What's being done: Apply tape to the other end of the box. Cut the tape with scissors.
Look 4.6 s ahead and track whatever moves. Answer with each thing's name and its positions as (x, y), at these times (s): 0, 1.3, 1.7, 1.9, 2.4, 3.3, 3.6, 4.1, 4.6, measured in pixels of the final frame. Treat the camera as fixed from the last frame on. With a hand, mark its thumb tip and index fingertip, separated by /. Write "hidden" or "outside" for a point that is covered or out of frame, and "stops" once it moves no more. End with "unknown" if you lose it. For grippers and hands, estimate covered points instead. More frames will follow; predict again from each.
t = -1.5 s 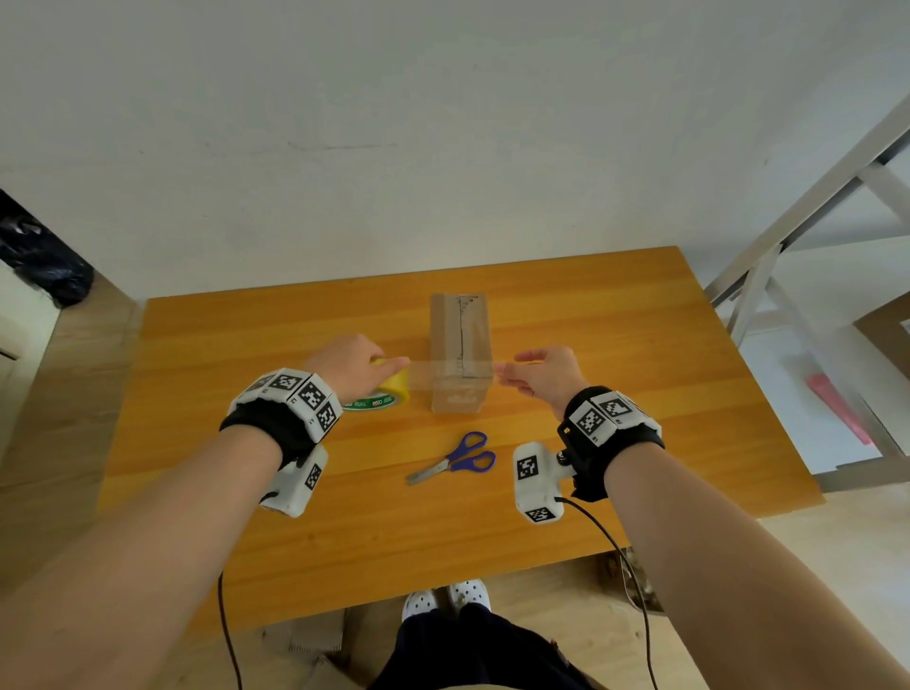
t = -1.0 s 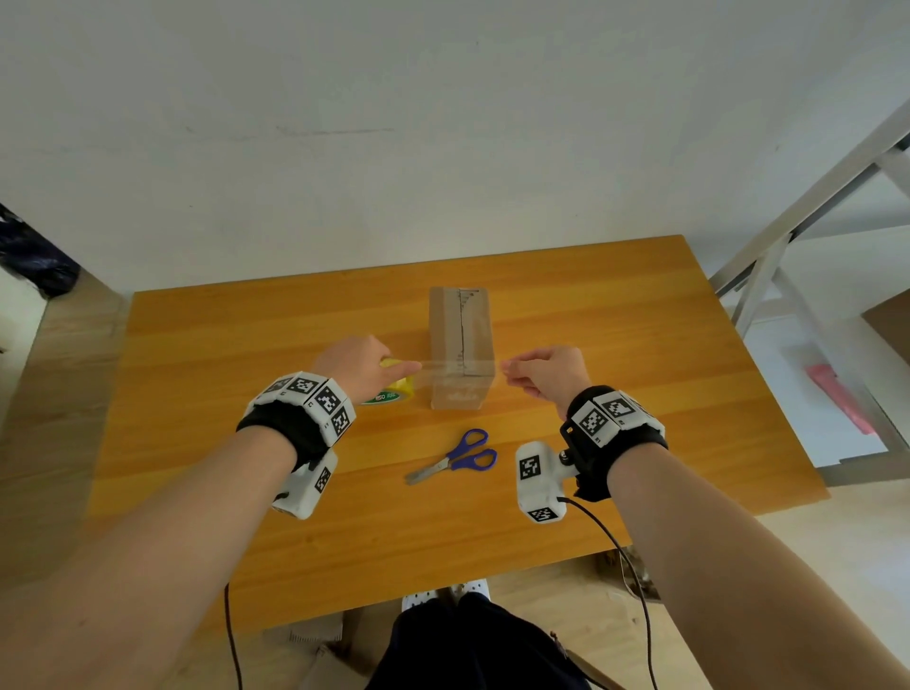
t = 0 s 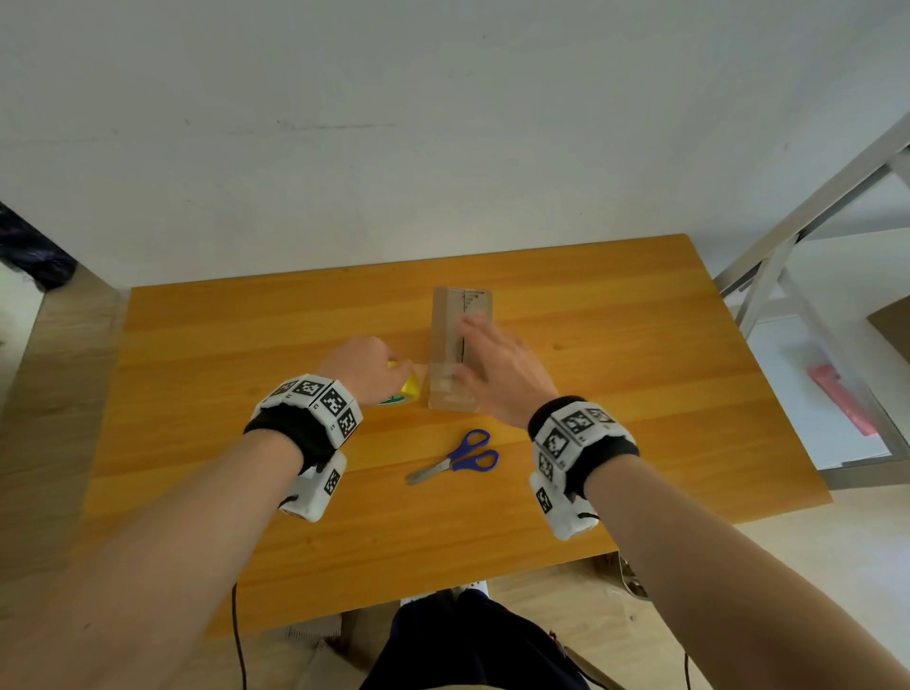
brown cardboard box: (455, 344) (434, 359) stops
yellowish packing tape roll: (402, 386) (374, 378) (372, 382) (368, 385) (360, 403) (353, 418) (355, 417) (355, 392) (352, 414)
blue-handled scissors: (455, 458) (455, 458) (451, 461) (450, 462) (442, 461) (419, 430) (423, 429) (441, 425) (441, 431)
left hand: (412, 360)/(394, 379) (401, 384)/(404, 365) (394, 387)/(400, 364) (390, 387)/(396, 368) (396, 399)/(399, 376) (394, 400)/(395, 382) (397, 400)/(394, 379) (377, 401)/(379, 379) (375, 399)/(361, 403)
right hand: (457, 363)/(458, 316) (481, 425)/(469, 399) (483, 450)/(470, 436) (476, 450)/(471, 438) (449, 487)/(457, 474) (411, 443)/(412, 467) (417, 444)/(420, 463) (434, 444)/(442, 458) (435, 452)/(444, 464)

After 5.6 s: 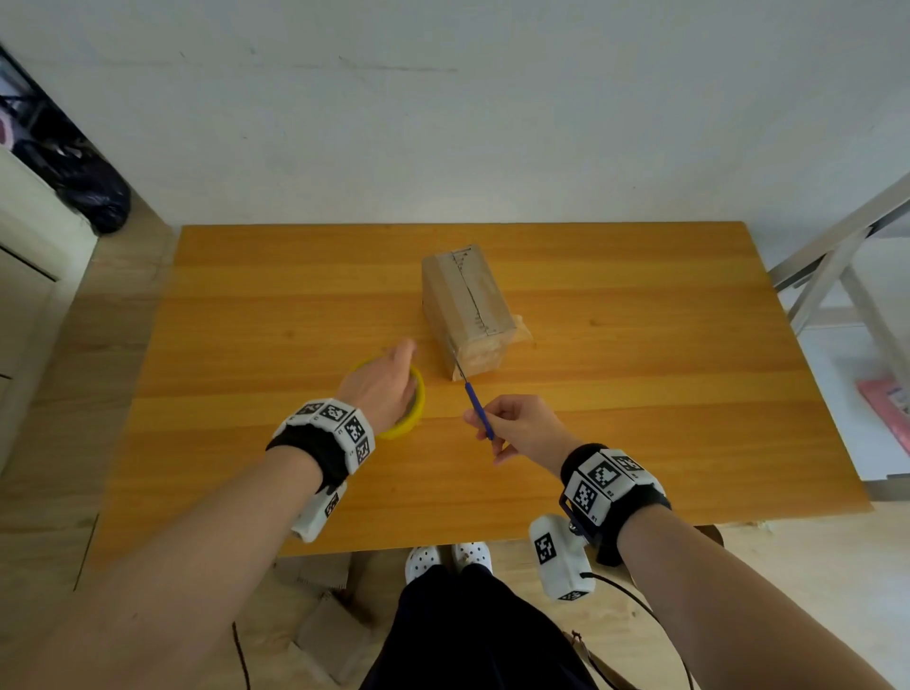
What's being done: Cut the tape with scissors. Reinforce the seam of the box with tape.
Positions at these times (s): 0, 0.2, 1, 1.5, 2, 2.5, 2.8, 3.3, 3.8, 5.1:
blue-handled scissors: (471, 391) (470, 393) (464, 394) (451, 427) (478, 420) stops
left hand: (417, 374)/(415, 352) (401, 340)/(457, 301) (392, 331)/(467, 305) (391, 332)/(469, 304) (412, 322)/(465, 303) (420, 319)/(466, 302) (427, 322)/(464, 303) (448, 331)/(480, 312) (442, 329)/(481, 314) (409, 336)/(454, 309)
right hand: (463, 411)/(473, 425) (461, 413)/(475, 427) (452, 419)/(481, 428) (446, 447)/(482, 457) (505, 423)/(506, 407) (502, 423)/(506, 417) (508, 410)/(510, 412) (516, 372)/(525, 339) (507, 369)/(517, 336) (455, 350)/(467, 336)

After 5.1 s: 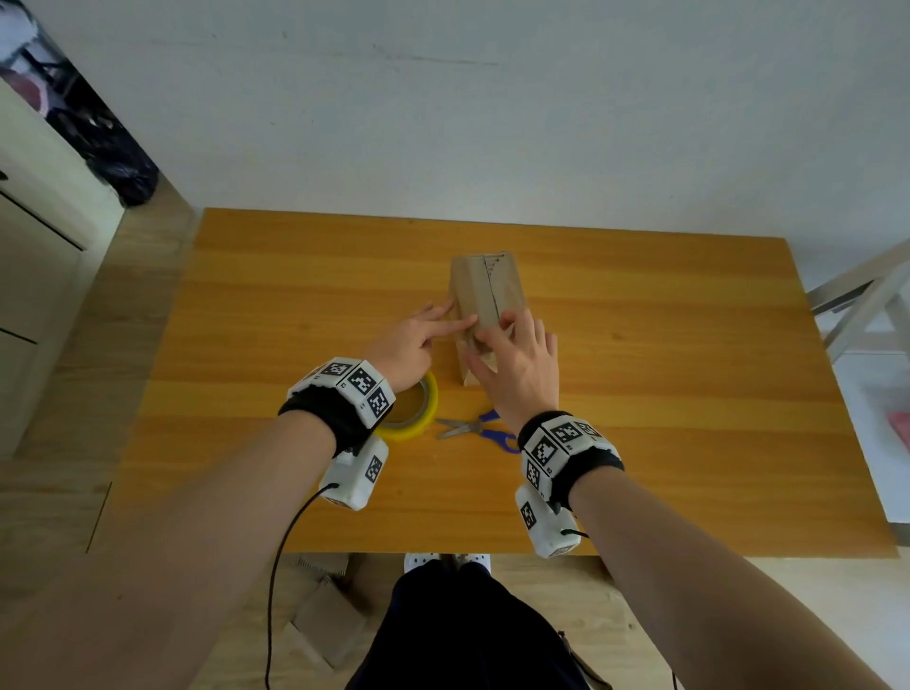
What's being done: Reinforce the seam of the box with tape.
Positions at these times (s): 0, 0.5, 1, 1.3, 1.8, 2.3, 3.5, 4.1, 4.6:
brown cardboard box: (486, 309) (496, 317) (495, 316) (501, 315) (495, 310) (498, 310) (491, 305) (496, 331) (506, 280)
left hand: (426, 340)/(474, 316) (450, 376)/(469, 328) (485, 390)/(463, 332) (485, 352)/(487, 303) (490, 355)/(490, 308) (477, 356)/(489, 303) (464, 325)/(453, 242) (455, 367)/(466, 256) (516, 329)/(459, 273)
right hand: (472, 358)/(486, 345) (551, 364)/(567, 318) (539, 383)/(539, 324) (554, 331)/(552, 291) (521, 351)/(508, 315) (533, 353)/(525, 310) (531, 344)/(531, 312) (510, 374)/(534, 299) (525, 321)/(529, 299)

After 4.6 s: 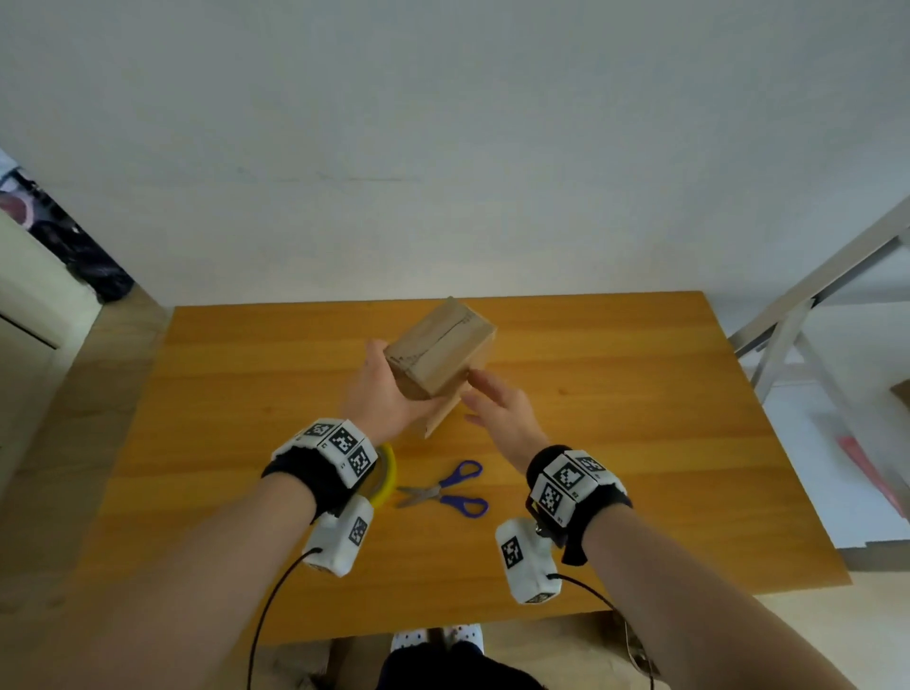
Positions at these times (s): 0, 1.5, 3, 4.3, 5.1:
brown cardboard box: (441, 356) (445, 388) stops
yellowish packing tape roll: (381, 477) (338, 477) (381, 467) (378, 471) (361, 448)
left hand: (453, 398)/(401, 352) (356, 495)/(361, 475) (386, 424)/(384, 432) (394, 419)/(369, 452) (408, 410)/(356, 430)
right hand: (463, 390)/(468, 368) (423, 466)/(425, 466) (414, 414)/(427, 411) (460, 407)/(461, 420) (507, 400)/(508, 409)

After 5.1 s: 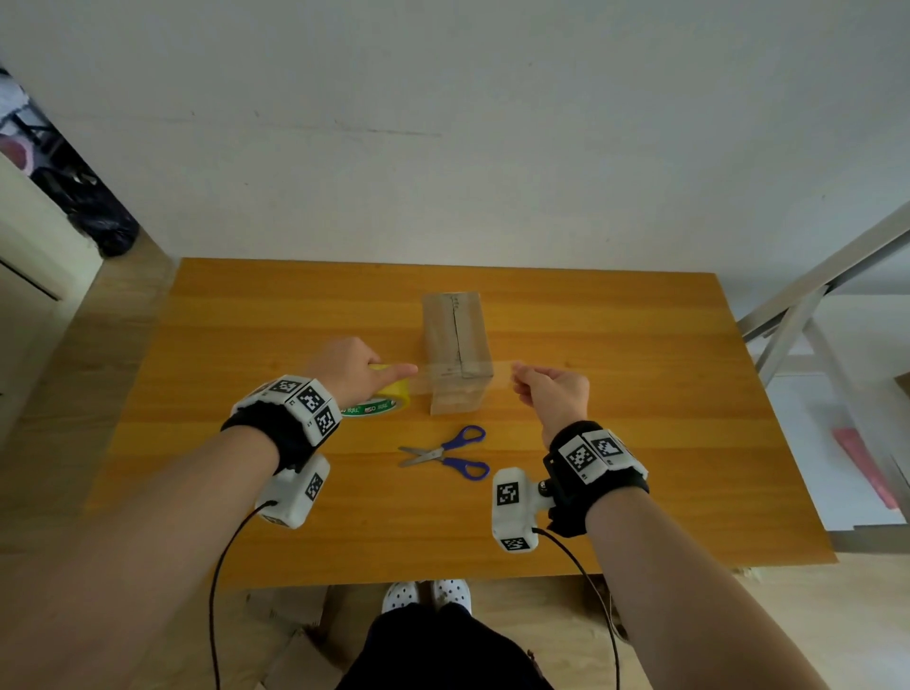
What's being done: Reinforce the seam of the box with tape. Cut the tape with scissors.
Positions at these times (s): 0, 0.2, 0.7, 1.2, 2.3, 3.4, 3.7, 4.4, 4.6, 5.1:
yellowish packing tape roll: (375, 393) (374, 392) (372, 393) (377, 394) (369, 397) (353, 406) (351, 411) (349, 409) (349, 406) (355, 387)
blue-handled scissors: (445, 452) (445, 452) (445, 452) (445, 452) (443, 453) (435, 471) (423, 444) (414, 427) (414, 425) (422, 422)
left hand: (417, 368)/(366, 384) (415, 369)/(364, 381) (413, 372)/(360, 382) (417, 376)/(366, 383) (401, 386)/(407, 369) (393, 394)/(399, 378) (392, 394)/(398, 381) (394, 390)/(395, 379) (393, 387)/(395, 375) (386, 388)/(387, 371)
right hand: (516, 365)/(516, 373) (512, 361)/(514, 370) (507, 363)/(508, 370) (505, 368)/(508, 378) (477, 460)/(470, 444) (419, 497)/(432, 491) (408, 463)/(410, 478) (401, 443)/(404, 457) (402, 441)/(408, 457) (411, 438)/(418, 452)

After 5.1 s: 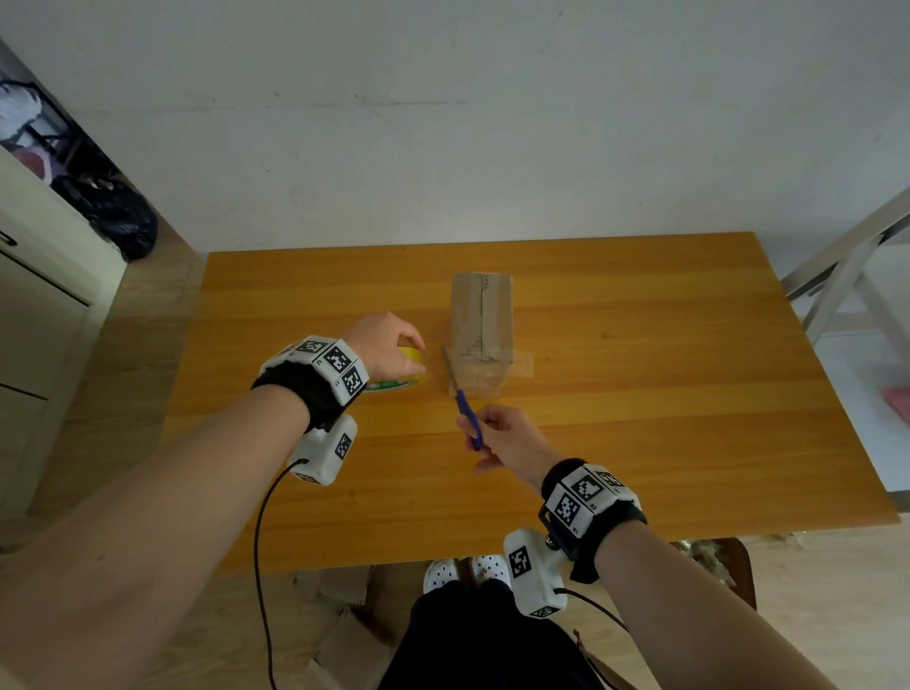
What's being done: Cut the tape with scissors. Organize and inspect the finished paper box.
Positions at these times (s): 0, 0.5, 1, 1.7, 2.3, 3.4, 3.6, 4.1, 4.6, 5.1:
yellowish packing tape roll: (398, 368) (381, 380) (360, 378) (397, 377) stops
blue-handled scissors: (462, 401) (461, 404) (462, 405) (461, 404) (456, 400) (463, 434) stops
left hand: (427, 369)/(425, 352) (395, 379)/(400, 372) (399, 401)/(408, 372) (407, 344)/(464, 313) (418, 344)/(474, 324) (438, 339)/(475, 325) (436, 345)/(474, 327) (444, 357)/(467, 334) (468, 370)/(466, 364) (473, 364)/(464, 358)
right hand: (456, 416)/(465, 430) (455, 421)/(464, 430) (456, 424)/(465, 434) (455, 425)/(469, 435) (443, 412)/(455, 436) (489, 442)/(495, 437) (485, 431)/(487, 429) (535, 374)/(538, 382) (538, 361)/(537, 362) (535, 357)/(535, 358)

